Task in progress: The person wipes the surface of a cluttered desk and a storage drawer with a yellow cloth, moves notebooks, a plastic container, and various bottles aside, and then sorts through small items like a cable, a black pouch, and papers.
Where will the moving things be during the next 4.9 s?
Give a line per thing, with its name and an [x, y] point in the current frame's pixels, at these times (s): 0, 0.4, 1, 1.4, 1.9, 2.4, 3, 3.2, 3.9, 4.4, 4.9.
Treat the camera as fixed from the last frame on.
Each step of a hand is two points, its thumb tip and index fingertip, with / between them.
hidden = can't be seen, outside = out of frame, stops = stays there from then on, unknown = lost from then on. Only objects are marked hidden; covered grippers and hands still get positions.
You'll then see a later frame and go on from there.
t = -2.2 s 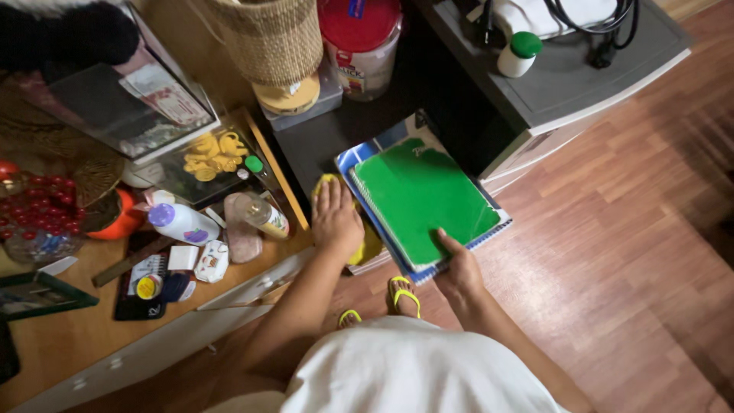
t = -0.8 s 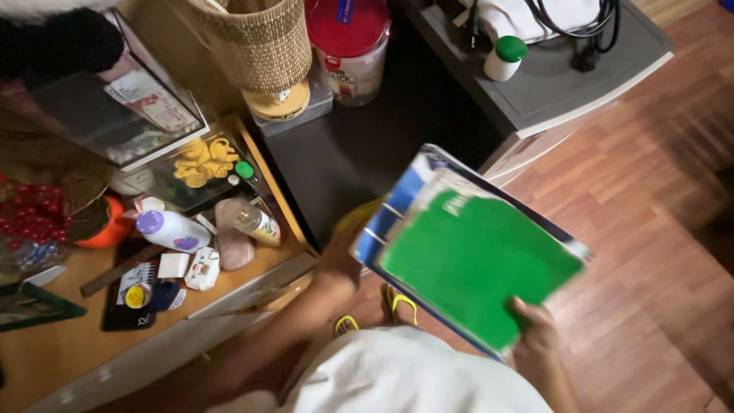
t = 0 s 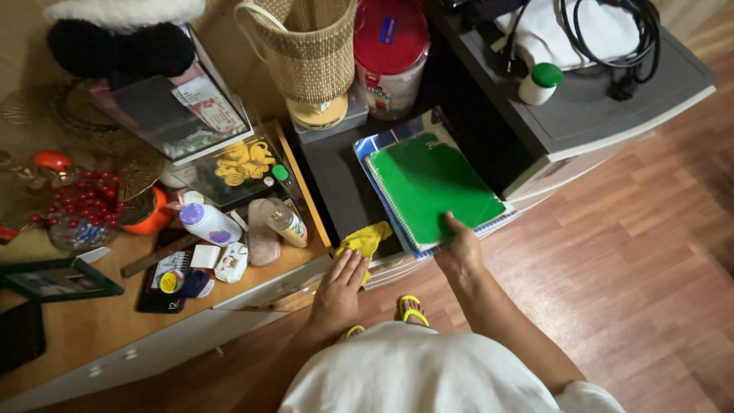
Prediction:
stack of green and blue notebooks: [434, 186] [431, 175] [430, 164] stops
yellow cloth: [364, 242] [370, 241] [361, 206] [340, 174] [339, 163] [340, 174] [351, 203] [358, 217] [360, 216] [364, 237] [378, 256]
left hand: [354, 282]/[365, 257] [355, 272]/[360, 247] [384, 214]/[369, 191] [370, 176]/[361, 153] [365, 162]/[349, 144] [370, 181]/[356, 158] [379, 224]/[371, 198] [382, 248]/[379, 228] [388, 235]/[381, 212] [377, 259]/[376, 247] [368, 222]/[363, 218]
right hand: [449, 213]/[442, 210] [441, 202]/[435, 208] [423, 228]/[436, 232] [415, 257]/[397, 195] [407, 245]/[399, 203] [399, 243]/[387, 216] [393, 244]/[384, 217] [394, 240]/[387, 215] [401, 241]/[391, 215] [400, 247]/[391, 213] [419, 237]/[396, 210]

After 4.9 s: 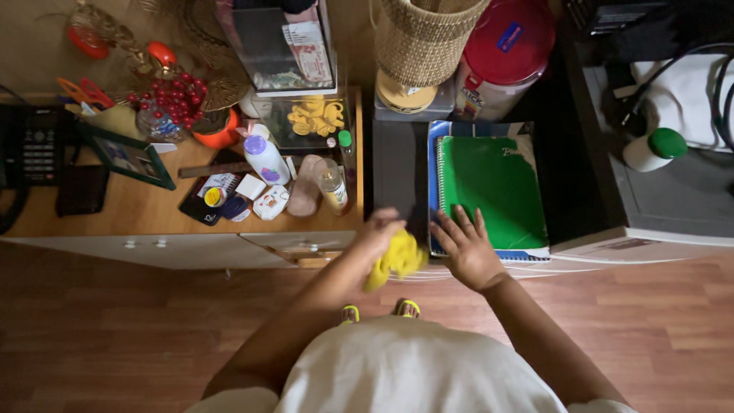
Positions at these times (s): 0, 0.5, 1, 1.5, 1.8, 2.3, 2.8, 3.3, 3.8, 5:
stack of green and blue notebooks: [490, 190] [490, 190] [490, 190] [490, 190] [490, 190] [499, 193] [501, 198] [469, 211] [427, 191] [421, 190]
yellow cloth: [397, 257] [417, 277] [435, 270] [415, 182] [404, 190] [407, 196] [409, 192] [404, 208] [406, 234] [412, 159]
left hand: [401, 222]/[398, 215] [428, 238]/[429, 243] [449, 231]/[450, 241] [424, 187]/[413, 168] [435, 199]/[432, 172] [458, 214]/[440, 176] [442, 201]/[432, 177] [397, 212]/[404, 193] [398, 239]/[410, 223] [460, 170]/[448, 139]
right hand: [444, 258]/[433, 224] [444, 262]/[450, 214] [445, 250]/[452, 211] [493, 246]/[527, 233] [523, 253]/[516, 260] [531, 236]/[529, 237] [529, 230]/[525, 222] [487, 250]/[490, 246] [456, 231]/[451, 231] [442, 228]/[479, 203]

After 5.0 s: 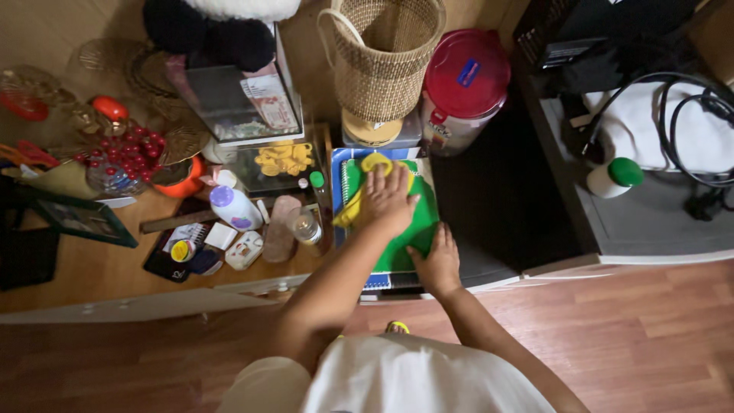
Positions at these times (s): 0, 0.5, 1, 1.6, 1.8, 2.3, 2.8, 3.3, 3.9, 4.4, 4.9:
yellow cloth: [372, 185] [384, 216] [378, 222] [372, 242] [392, 214] [429, 223] [412, 209] [394, 244] [388, 244] [386, 242] [340, 229]
clear spray bottle: [306, 225] [306, 225] [296, 223] [411, 213] [443, 210] [435, 236] [422, 209] [469, 179] [480, 140] [454, 153] [461, 147]
left hand: [418, 192]/[405, 163] [407, 236]/[406, 214] [319, 228]/[277, 204] [363, 218]/[354, 178] [399, 244]/[404, 216] [438, 199]/[438, 192] [436, 227]/[402, 188] [390, 218]/[389, 212] [373, 219]/[368, 212] [371, 217]/[364, 213] [315, 213]/[322, 209]
right hand: [409, 249]/[443, 221] [409, 250]/[442, 224] [343, 245]/[350, 210] [388, 239]/[403, 210] [420, 234]/[442, 212] [417, 254]/[435, 220] [402, 247]/[428, 217] [449, 208]/[467, 177] [461, 160]/[483, 132] [438, 168]/[460, 140] [404, 184]/[426, 160]

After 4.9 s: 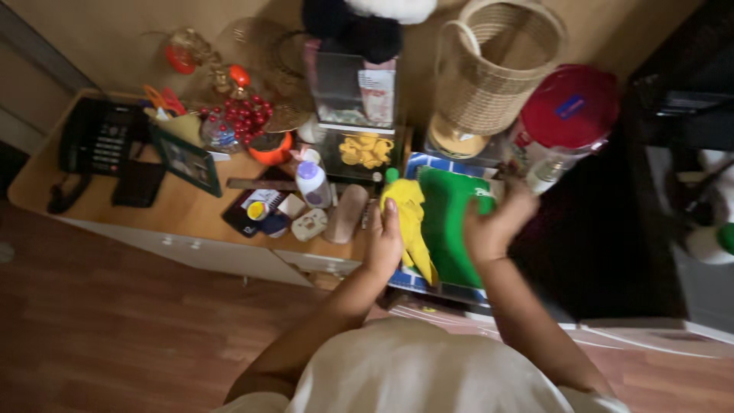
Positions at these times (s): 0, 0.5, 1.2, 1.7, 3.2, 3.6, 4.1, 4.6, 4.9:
yellow cloth: [409, 225] [280, 209] [306, 200] [414, 237] [452, 234] [459, 226] [435, 231] stops
white powder bottle with purple cap: [313, 185] [313, 185] [334, 185] [442, 239] [555, 201] stops
pink glasses case: [346, 213] [346, 213] [346, 213] [346, 213] [346, 213] [346, 213] [348, 209] [350, 208] [370, 199]
left hand: [391, 205]/[395, 204] [253, 195]/[273, 188] [329, 216]/[318, 178] [432, 275]/[449, 232] [471, 225]/[454, 214] [473, 237]/[459, 209] [359, 232]/[338, 202] [359, 229]/[339, 201] [382, 220]/[358, 196]
right hand: [479, 198]/[509, 179] [313, 198]/[318, 167] [319, 198]/[332, 164] [451, 222]/[438, 200] [531, 211]/[586, 197] [526, 209]/[570, 206] [424, 242]/[454, 208] [416, 244]/[435, 214] [422, 246]/[442, 212]

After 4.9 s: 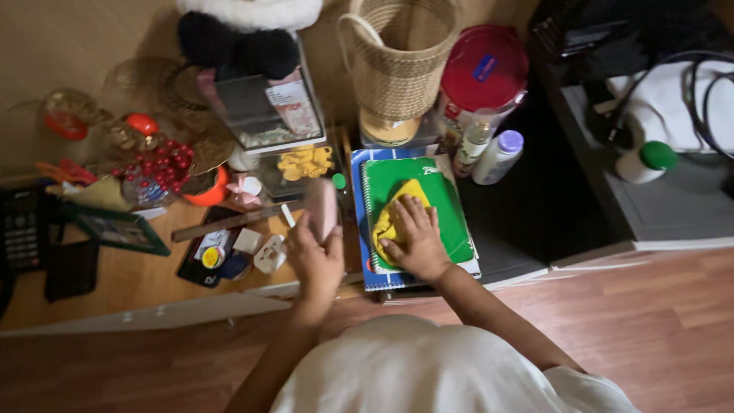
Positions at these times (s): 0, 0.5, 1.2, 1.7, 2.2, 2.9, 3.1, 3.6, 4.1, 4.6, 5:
yellow cloth: [400, 219] [400, 210] [424, 209] [402, 221] [370, 220] [370, 220] [370, 220] [411, 197] [431, 215] [406, 224] [406, 228]
pink glasses case: [320, 212] [442, 196] [482, 204] [477, 201] [477, 207] stops
small white patterned case: [271, 254] [271, 254] [271, 254] [271, 254] [274, 243] [363, 217] [406, 216] [446, 228] [424, 243] [503, 203] [499, 194]
left hand: [340, 228]/[308, 212] [424, 217]/[432, 208] [424, 235]/[415, 207] [401, 237]/[387, 210] [279, 255]/[259, 232] [356, 237]/[346, 203] [398, 239]/[392, 203] [410, 211]/[404, 202] [423, 217]/[417, 207] [407, 215]/[398, 203] [408, 222]/[400, 207]
right hand: [386, 241]/[396, 203] [431, 226]/[460, 190] [466, 224]/[495, 198] [466, 217]/[490, 192] [426, 227]/[439, 200] [373, 238]/[376, 215] [404, 223]/[409, 202] [456, 228]/[459, 213] [422, 245]/[423, 226] [504, 205]/[529, 187] [503, 192]/[509, 182]

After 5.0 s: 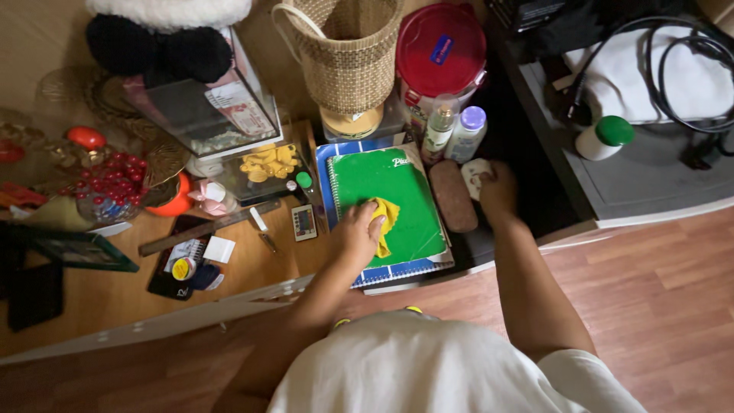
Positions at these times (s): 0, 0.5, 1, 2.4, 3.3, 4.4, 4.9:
yellow cloth: [383, 224] [385, 201] [378, 210] [389, 201] [370, 198] stops
small dark blue pouch: [205, 276] [205, 276] hidden [434, 201] [362, 216] [321, 230] [312, 231]
left hand: [383, 218]/[374, 203] [376, 209]/[361, 187] [238, 251]/[221, 247] [386, 222]/[388, 209] [346, 226]/[342, 195] [319, 240]/[310, 228] [319, 246]/[304, 226]
right hand: [483, 174]/[487, 164] [482, 184]/[490, 173] [466, 181]/[483, 174] [432, 214]/[444, 193] [359, 232]/[367, 206] [333, 256]/[327, 230] [331, 258]/[326, 231]

